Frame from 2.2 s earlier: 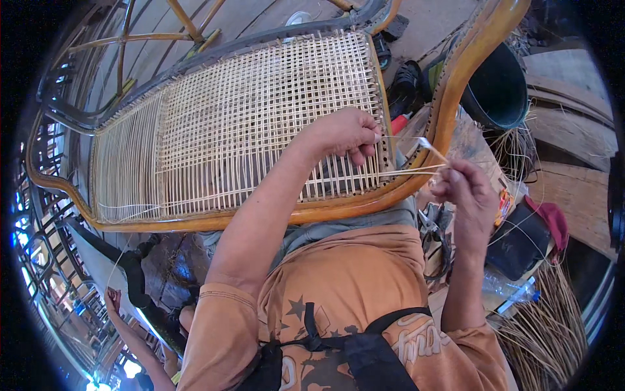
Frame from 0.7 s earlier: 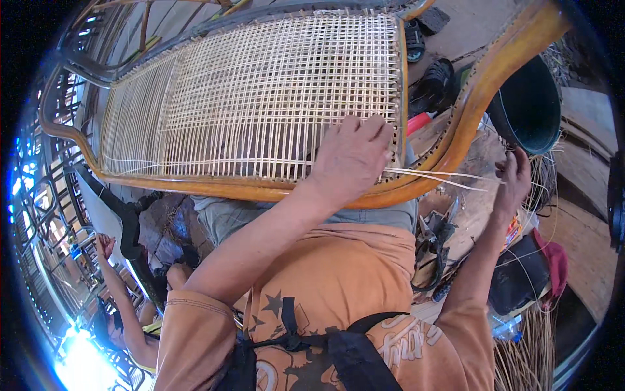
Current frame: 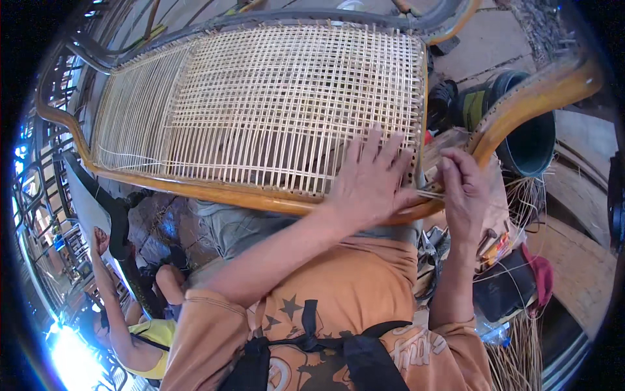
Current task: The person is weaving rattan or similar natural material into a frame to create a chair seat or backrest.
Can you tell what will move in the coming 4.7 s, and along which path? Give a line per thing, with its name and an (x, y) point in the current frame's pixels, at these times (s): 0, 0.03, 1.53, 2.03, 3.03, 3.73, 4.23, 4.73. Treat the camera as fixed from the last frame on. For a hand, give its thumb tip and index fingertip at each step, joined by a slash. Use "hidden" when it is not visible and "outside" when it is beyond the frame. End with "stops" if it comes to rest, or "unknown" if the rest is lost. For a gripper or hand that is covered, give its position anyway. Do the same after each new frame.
rattan weaving strands: (422, 193) (420, 192) (421, 200) (400, 194) (368, 192) (401, 185) stops
left hand: (408, 191)/(406, 152) (407, 196)/(405, 156) (415, 180)/(402, 148) (372, 220)/(380, 191) (345, 192)/(340, 160) (305, 145)/(306, 136) (303, 144)/(307, 138) (304, 132)/(303, 123)
right hand: (452, 163)/(449, 154) (447, 161)/(445, 152) (420, 152)/(429, 151) (431, 155)/(432, 151) (374, 150)/(377, 147) (407, 215)/(410, 211) (395, 213)/(398, 208) (446, 237)/(443, 232)

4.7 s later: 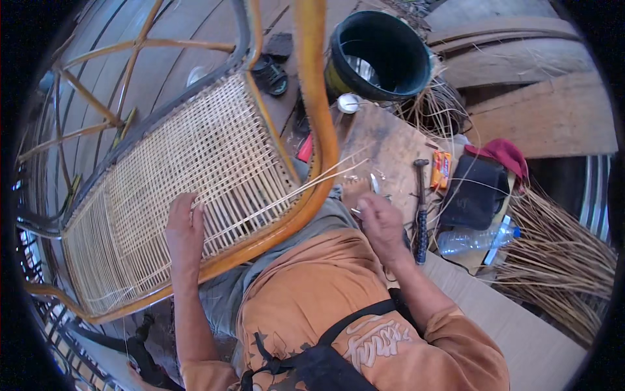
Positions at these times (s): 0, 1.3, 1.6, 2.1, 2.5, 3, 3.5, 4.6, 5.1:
long loose rattan strand: (478, 183) (467, 169) (463, 170) (494, 193) (478, 249) (394, 267) (394, 288) (358, 184) (262, 264)
left hand: (200, 207)/(196, 201) (252, 237)/(249, 230) (256, 238)/(253, 232) (264, 242)/(262, 232) (382, 272)/(390, 233) (194, 251)/(194, 234) (108, 247)/(105, 229) (326, 220)/(324, 212) (285, 227)/(279, 204)
right hand: (364, 203)/(361, 200) (448, 190)/(445, 189) (448, 187)/(448, 190) (479, 197)/(475, 198) (503, 228)/(499, 226) (463, 168)/(457, 168) (450, 168)/(442, 168) (377, 150)/(387, 113) unknown

